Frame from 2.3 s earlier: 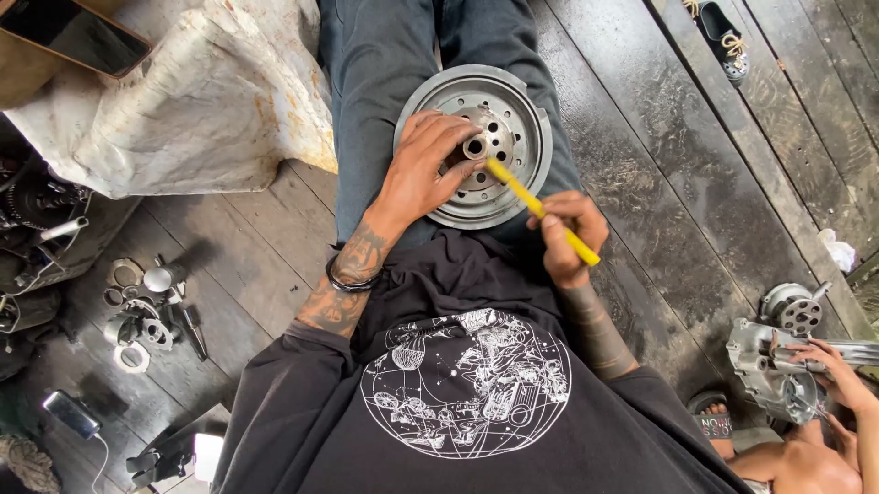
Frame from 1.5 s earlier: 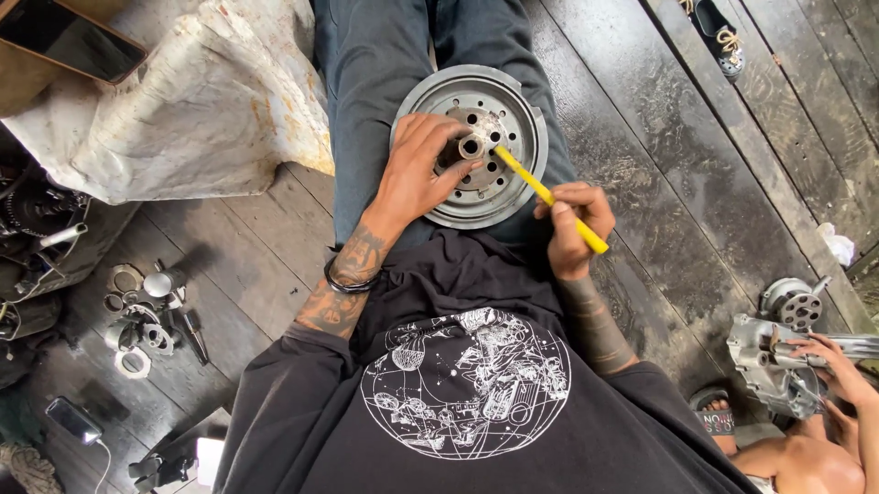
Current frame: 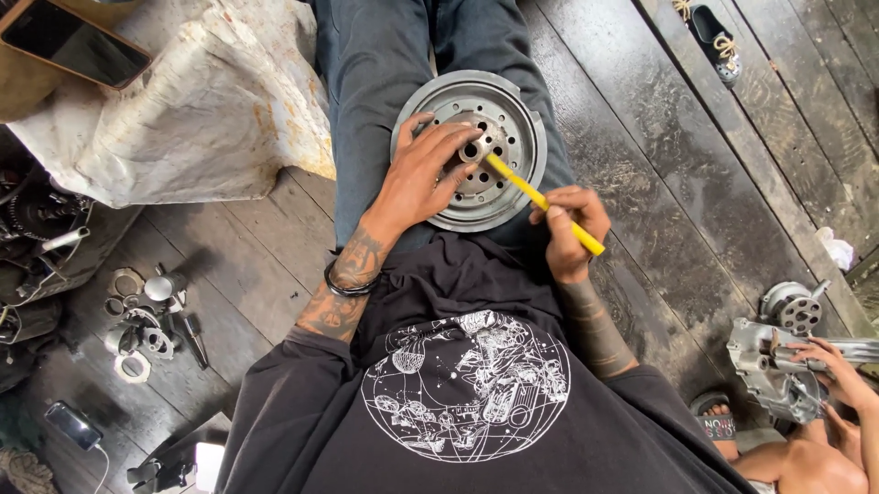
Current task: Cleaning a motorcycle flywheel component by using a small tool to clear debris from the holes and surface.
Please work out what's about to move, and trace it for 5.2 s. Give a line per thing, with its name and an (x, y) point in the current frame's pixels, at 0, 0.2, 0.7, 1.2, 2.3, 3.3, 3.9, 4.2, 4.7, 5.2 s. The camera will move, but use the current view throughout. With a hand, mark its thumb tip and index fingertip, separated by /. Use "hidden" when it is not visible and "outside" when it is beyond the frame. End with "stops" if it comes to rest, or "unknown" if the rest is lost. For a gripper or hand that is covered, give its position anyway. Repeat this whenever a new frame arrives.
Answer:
yellow-handled small brush: (544, 204) (526, 230) (552, 200) (538, 216) (540, 216) (520, 228) (530, 224) (528, 220) (559, 197) (535, 213)
left hand: (478, 162)/(481, 132) (487, 167)/(471, 120) (476, 160)/(478, 132) (485, 166)/(471, 135) (479, 166)/(471, 140) (478, 162)/(472, 137) (485, 170)/(478, 125) (469, 155)/(469, 127) (467, 150)/(470, 134) (465, 148)/(470, 134)
right hand: (555, 204)/(550, 203) (527, 228)/(525, 227) (560, 202)/(556, 201) (539, 215)/(537, 214) (546, 215)/(543, 216) (522, 229)/(522, 228) (533, 224)/(533, 222) (532, 223)/(530, 223) (570, 197)/(567, 196) (543, 214)/(540, 210)

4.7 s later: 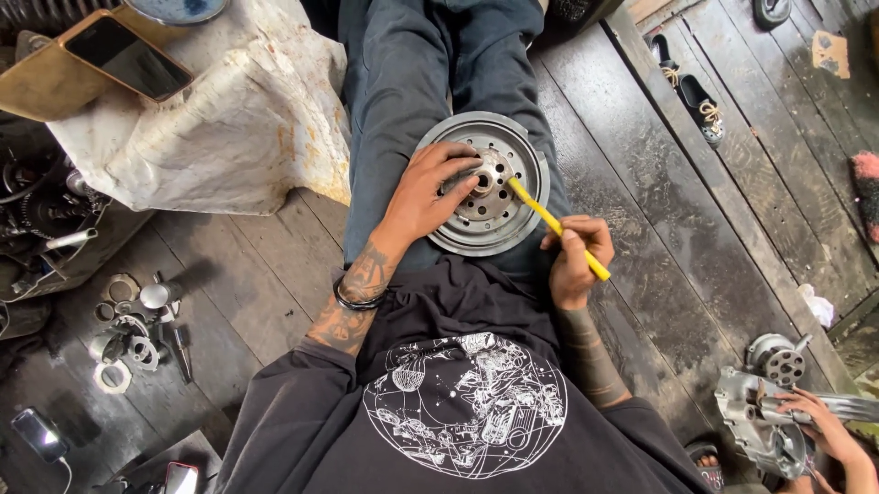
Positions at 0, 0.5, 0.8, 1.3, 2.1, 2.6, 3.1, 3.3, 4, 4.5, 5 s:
yellow-handled small brush: (559, 229) (536, 243) (534, 244) (529, 247) (560, 229) (540, 241) (523, 253) (552, 230) (523, 253) (550, 235) (554, 235)
right hand: (569, 230)/(566, 228) (543, 243)/(541, 240) (541, 245)/(540, 244) (532, 248)/(532, 246) (569, 228)/(567, 228) (548, 241)/(546, 242) (523, 254)/(524, 253) (561, 230)/(557, 228) (527, 255)/(526, 253) (559, 236)/(558, 237) (563, 236)/(560, 237)

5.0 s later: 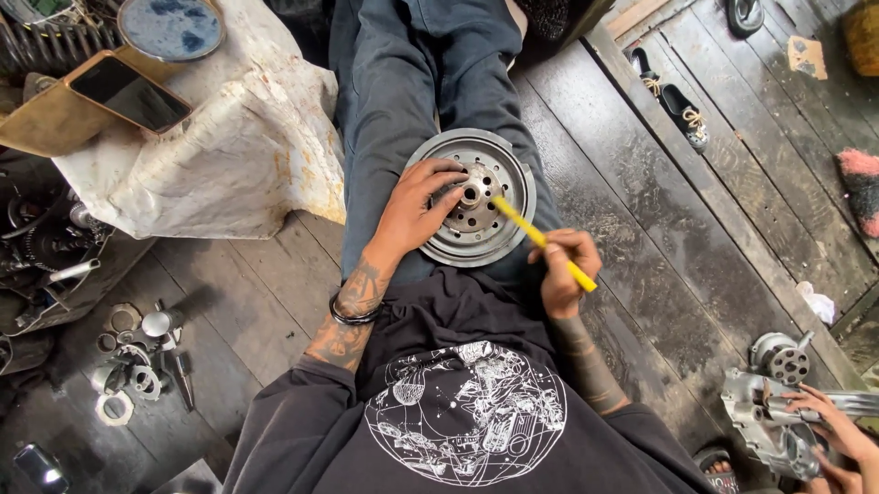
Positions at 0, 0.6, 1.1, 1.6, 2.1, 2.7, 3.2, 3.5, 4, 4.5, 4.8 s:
yellow-handled small brush: (544, 243) (544, 239) (523, 256) (523, 253) (546, 241) (541, 241) (537, 241) (541, 239) (525, 256) stops
right hand: (552, 243)/(550, 244) (551, 239)/(549, 241) (528, 256)/(526, 255) (530, 255)/(529, 252) (554, 240)/(552, 241) (548, 239)/(544, 243) (546, 241)/(543, 241) (550, 238)/(548, 238) (529, 256)/(530, 255) stops

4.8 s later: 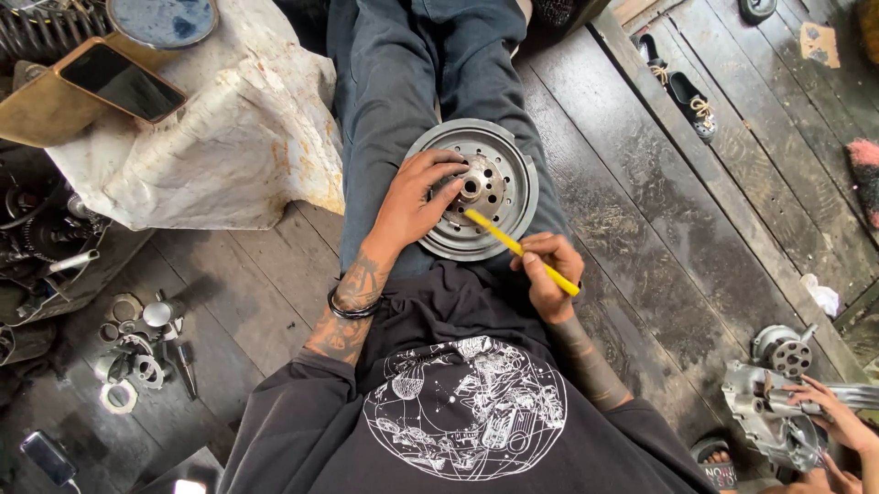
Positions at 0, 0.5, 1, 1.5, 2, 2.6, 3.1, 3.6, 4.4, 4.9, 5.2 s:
yellow-handled small brush: (522, 251) (541, 237) (539, 236) (516, 253) (537, 236) (527, 246) (544, 235) (530, 241) (520, 253) (531, 244) (522, 253)
right hand: (527, 253)/(527, 250) (550, 238)/(547, 236) (548, 237)/(545, 235) (521, 255)/(520, 253) (547, 237)/(544, 236) (533, 246)/(532, 245) (553, 235)/(550, 235) (538, 242)/(536, 241) (526, 252)/(525, 250) (539, 244)/(537, 244) (528, 254)/(527, 251)

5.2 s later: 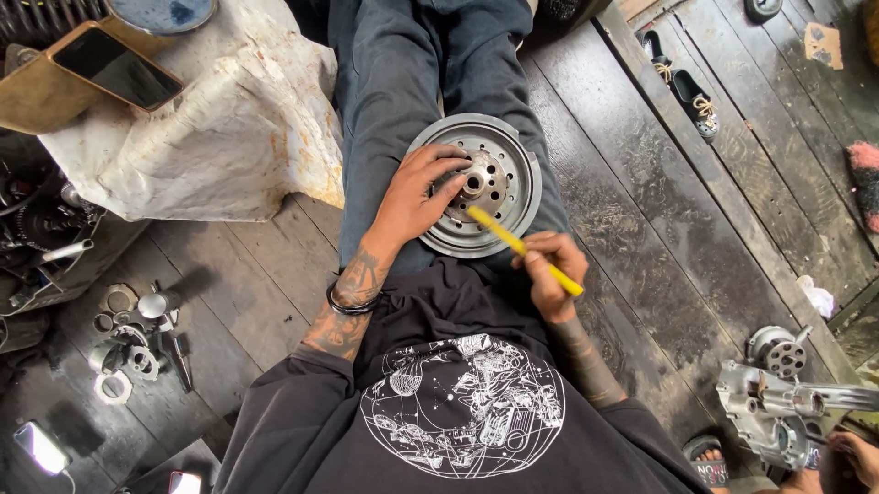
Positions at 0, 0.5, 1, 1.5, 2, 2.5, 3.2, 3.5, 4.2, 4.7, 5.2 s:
yellow-handled small brush: (525, 251) (547, 235) (546, 240) (537, 249) (535, 253) (539, 250) (544, 243) (549, 242) (539, 253) (549, 234) (555, 225)
right hand: (530, 252)/(530, 249) (555, 235)/(553, 234) (556, 238)/(553, 238) (545, 248)/(544, 247) (542, 252)/(541, 252) (547, 249)/(546, 249) (552, 243)/(550, 243) (557, 240)/(555, 241) (545, 254)/(544, 253) (559, 235)/(557, 235) (566, 227)/(564, 227)

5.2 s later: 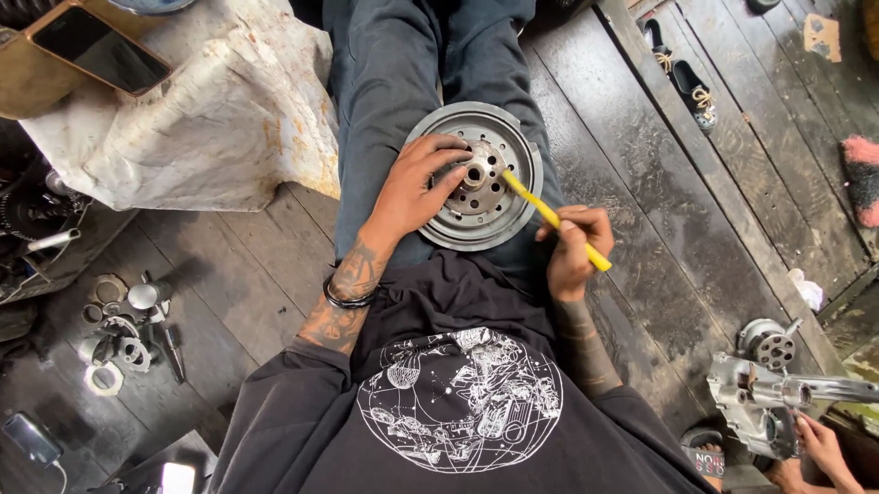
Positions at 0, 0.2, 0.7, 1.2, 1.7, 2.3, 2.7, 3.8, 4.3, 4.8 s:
yellow-handled small brush: (556, 220) (528, 236) (551, 214) (519, 170) (519, 238) (542, 225) (509, 170) (504, 153) (540, 224) (495, 207)
left hand: (463, 167)/(471, 157) (464, 167)/(472, 156) (451, 159)/(455, 128) (428, 143)/(428, 111) (416, 140)/(428, 112) (424, 142)/(434, 115) stops
right hand: (567, 222)/(564, 222) (538, 236)/(536, 235) (560, 215)/(559, 215) (525, 166)/(520, 166) (525, 235)/(521, 233) (550, 225)/(547, 221) (511, 166)/(510, 161) (498, 149)/(502, 152) (546, 221)/(549, 222) (490, 209)/(501, 208)

